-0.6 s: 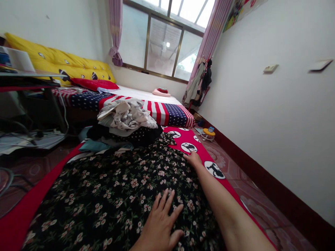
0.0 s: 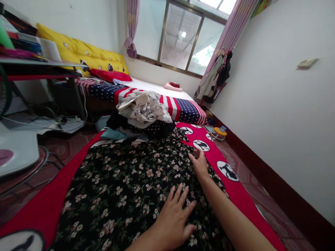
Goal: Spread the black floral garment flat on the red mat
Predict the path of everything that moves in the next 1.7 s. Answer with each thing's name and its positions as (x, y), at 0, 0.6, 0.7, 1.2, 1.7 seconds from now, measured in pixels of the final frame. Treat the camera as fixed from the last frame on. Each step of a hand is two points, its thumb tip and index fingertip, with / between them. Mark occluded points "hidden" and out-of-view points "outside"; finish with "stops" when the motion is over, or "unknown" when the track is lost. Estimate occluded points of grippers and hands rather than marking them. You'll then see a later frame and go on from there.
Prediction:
black floral garment: (144, 192) (152, 201) (153, 202) (146, 201) (143, 192)
left hand: (196, 230)/(198, 202) (157, 170)/(159, 163) (146, 165)/(147, 156) (138, 169)/(142, 158) (126, 186)/(131, 168)
right hand: (190, 154)/(196, 149) (179, 190)/(187, 172) (175, 198)/(184, 177) (161, 226)/(167, 192) outside/(156, 209)

